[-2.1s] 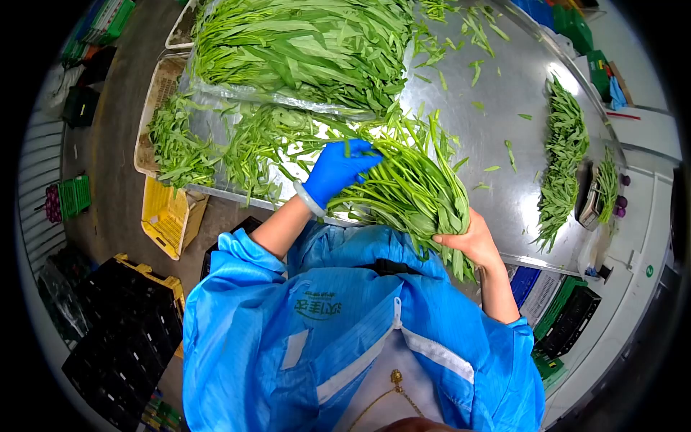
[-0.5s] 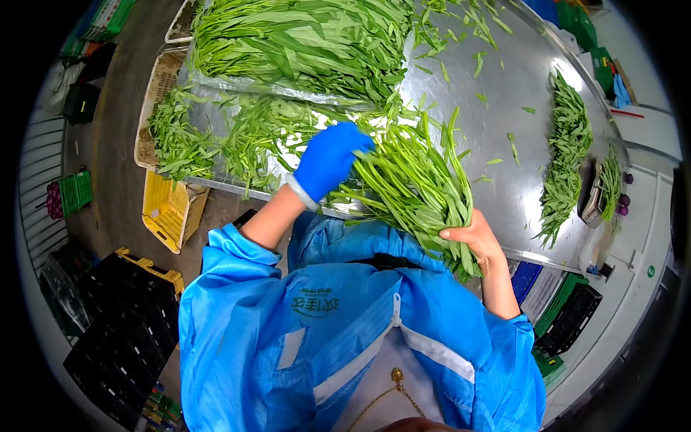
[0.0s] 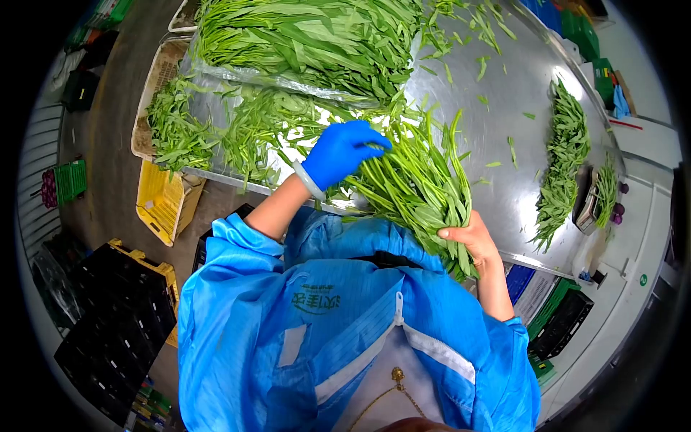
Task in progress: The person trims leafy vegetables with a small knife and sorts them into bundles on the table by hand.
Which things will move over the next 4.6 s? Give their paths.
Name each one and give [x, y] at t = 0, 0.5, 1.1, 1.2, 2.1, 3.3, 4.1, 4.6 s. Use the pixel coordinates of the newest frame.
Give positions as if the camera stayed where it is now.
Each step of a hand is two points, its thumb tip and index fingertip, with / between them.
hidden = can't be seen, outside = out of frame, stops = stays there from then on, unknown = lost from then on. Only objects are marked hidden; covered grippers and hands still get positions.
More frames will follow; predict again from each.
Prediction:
bunch of water spinach: [425, 192] [442, 181] [451, 176] [452, 177] [450, 167] [469, 167] [380, 167] [392, 183]
left hand: [377, 156]/[389, 144] [377, 131]/[383, 123] [406, 181]/[411, 181] [392, 152]/[394, 155] [391, 135]/[405, 133] [310, 148]/[291, 119] [388, 151]/[399, 136] [420, 178]/[432, 163]
right hand: [440, 234]/[439, 202] [461, 222]/[455, 201] [470, 217]/[456, 216] [472, 219]/[458, 218] [464, 209]/[450, 210] [477, 208]/[459, 193] [381, 228]/[403, 180] [439, 180]/[450, 174]

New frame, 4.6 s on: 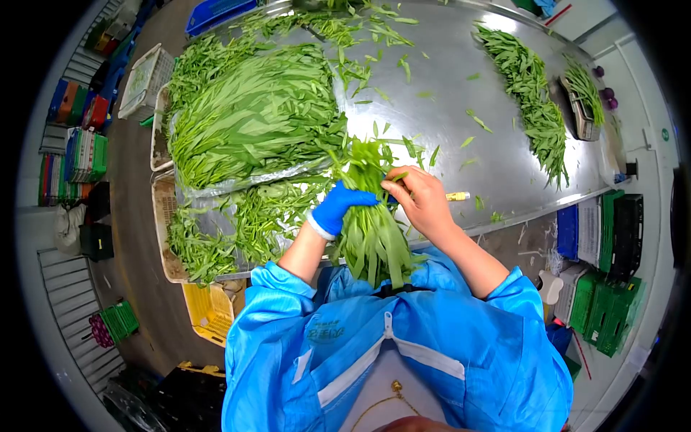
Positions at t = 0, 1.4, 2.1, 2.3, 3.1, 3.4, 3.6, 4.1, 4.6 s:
bunch of water spinach: [369, 214] [475, 152] [500, 153] [499, 153] [553, 160] [561, 157] [561, 157] hidden hidden
left hand: [374, 198]/[382, 180] [506, 167]/[511, 162] [491, 164]/[493, 153] [488, 177]/[488, 167] [482, 180]/[482, 175] [439, 163]/[438, 150] [407, 166]/[406, 161] [292, 237]/[287, 226] [200, 195]/[203, 187]
right hand: [386, 190]/[393, 181] [528, 185]/[533, 151] [534, 175]/[531, 161] [534, 174]/[531, 161] [584, 169]/[582, 156] [570, 180]/[572, 167] [532, 188]/[528, 177] [471, 198]/[462, 192] [277, 156]/[261, 138]

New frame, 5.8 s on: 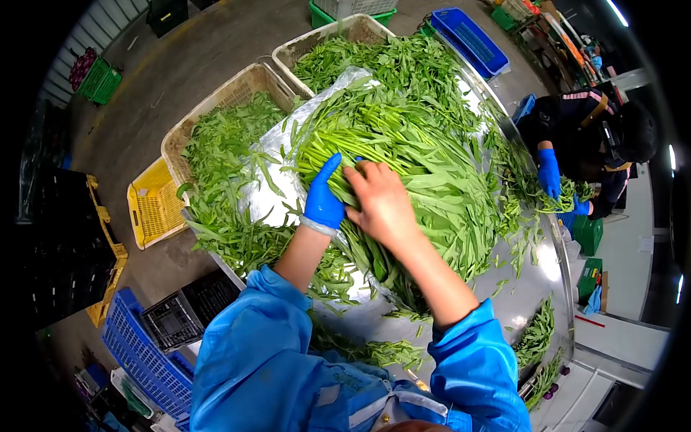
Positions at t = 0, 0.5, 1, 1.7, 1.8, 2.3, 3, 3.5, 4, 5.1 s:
bunch of water spinach: [380, 194] [409, 195] [394, 241] [420, 361] [419, 379] [412, 380] [389, 386] [383, 396] [450, 410] [424, 397]
small yellow-handled knife: [418, 381] hidden hidden hidden hidden [414, 363] [426, 366] [399, 362] [431, 376] [431, 376]
left hand: [335, 160]/[354, 151] [334, 159]/[348, 149] [371, 234]/[379, 172] [418, 356]/[415, 320] [411, 373]/[422, 340] [419, 365]/[435, 330] [416, 379]/[423, 358] [410, 374]/[411, 366] [452, 401]/[463, 385] [434, 378]/[442, 368]
right hand: [353, 208]/[352, 169] [363, 188]/[369, 163] [389, 277]/[422, 200] [403, 383]/[424, 364] [428, 403]/[457, 385] [417, 385]/[423, 377] [430, 395]/[438, 388] [408, 379]/[411, 373] [502, 389]/[504, 372] [409, 421]/[428, 394]

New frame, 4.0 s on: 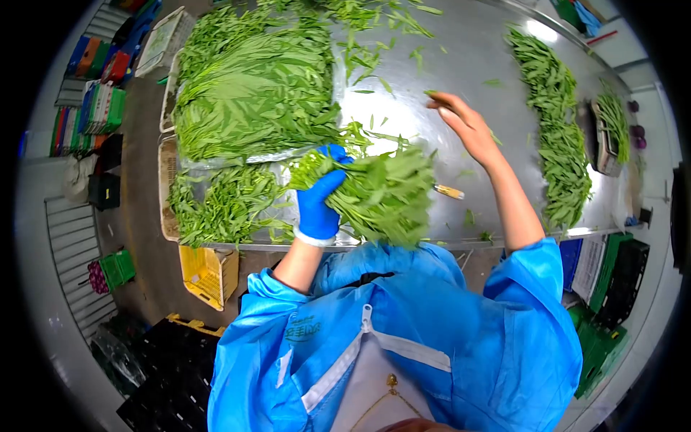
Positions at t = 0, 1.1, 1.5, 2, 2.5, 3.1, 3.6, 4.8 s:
bunch of water spinach: [373, 192] [358, 204] [381, 191] [374, 189] [360, 186] [374, 207] [358, 215] [389, 201]
left hand: [337, 176]/[336, 150] [323, 175]/[331, 159] [319, 179]/[328, 172] [333, 180]/[340, 167] [355, 197]/[358, 203] [349, 200]/[364, 177] [330, 199]/[342, 179] [303, 190]/[306, 180]
right hand: [441, 112]/[433, 98] [383, 248]/[379, 200] [414, 208]/[410, 187] [420, 208]/[407, 166] [414, 215]/[388, 175] [426, 217]/[391, 186] [430, 230]/[385, 196] [442, 236]/[431, 188]

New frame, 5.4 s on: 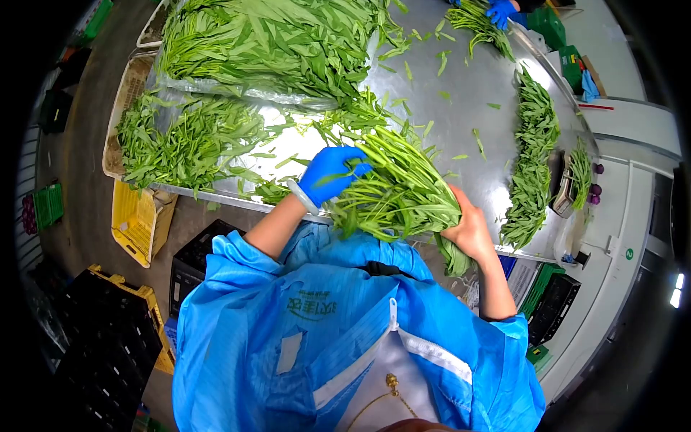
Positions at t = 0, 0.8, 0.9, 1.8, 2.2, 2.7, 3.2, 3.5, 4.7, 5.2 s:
bunch of water spinach: [408, 192] [413, 179] [409, 178] [412, 170] [419, 179] [418, 194] [433, 189] [428, 195] [406, 193] [414, 181]
left hand: [368, 170]/[365, 161] [373, 168]/[364, 154] [380, 176]/[376, 160] [385, 188]/[390, 173] [338, 147]/[349, 147] [367, 154]/[370, 132] [383, 178]/[386, 168] [341, 143]/[341, 130] [359, 185]/[363, 166] [343, 148]/[348, 134]
right hand: [445, 229]/[447, 185] [440, 219]/[447, 181] [435, 219]/[441, 181] [430, 212]/[440, 176] [434, 218]/[441, 186] [440, 240]/[431, 216] [450, 237]/[432, 223] [453, 248]/[430, 227] [416, 237]/[415, 195] [432, 226]/[430, 197]

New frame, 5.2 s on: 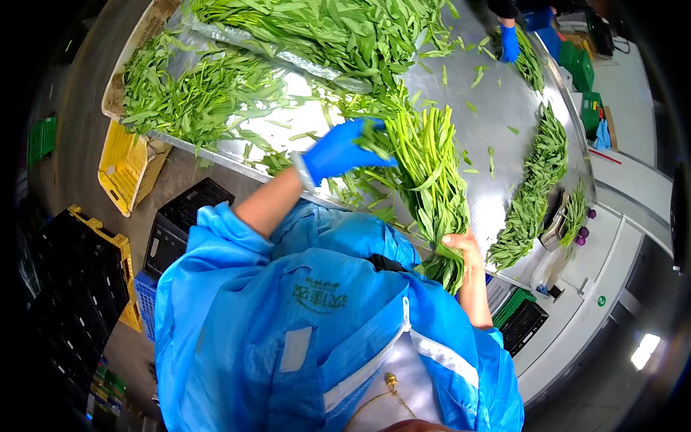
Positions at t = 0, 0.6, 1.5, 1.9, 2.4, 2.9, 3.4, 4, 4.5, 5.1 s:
bunch of water spinach: [434, 189] [446, 191] [457, 218] [430, 219] [412, 220] [421, 203] [428, 200] [419, 201] [411, 200] [408, 198]
left hand: [379, 141]/[386, 127] [425, 180]/[418, 181] [370, 142]/[376, 129] [387, 168]/[400, 153] [328, 83]/[341, 70] [394, 187]/[409, 179] [399, 211]/[405, 198] [405, 187]/[403, 191] [389, 183]/[393, 176] [384, 186]/[388, 173]
right hand: [444, 238]/[444, 207] [459, 243]/[437, 222] [464, 271]/[451, 230] [447, 286]/[445, 231] [447, 270]/[453, 225] [449, 252]/[458, 208] [454, 243]/[461, 207] [447, 243]/[449, 208] [441, 242]/[444, 202] [440, 237]/[439, 201]

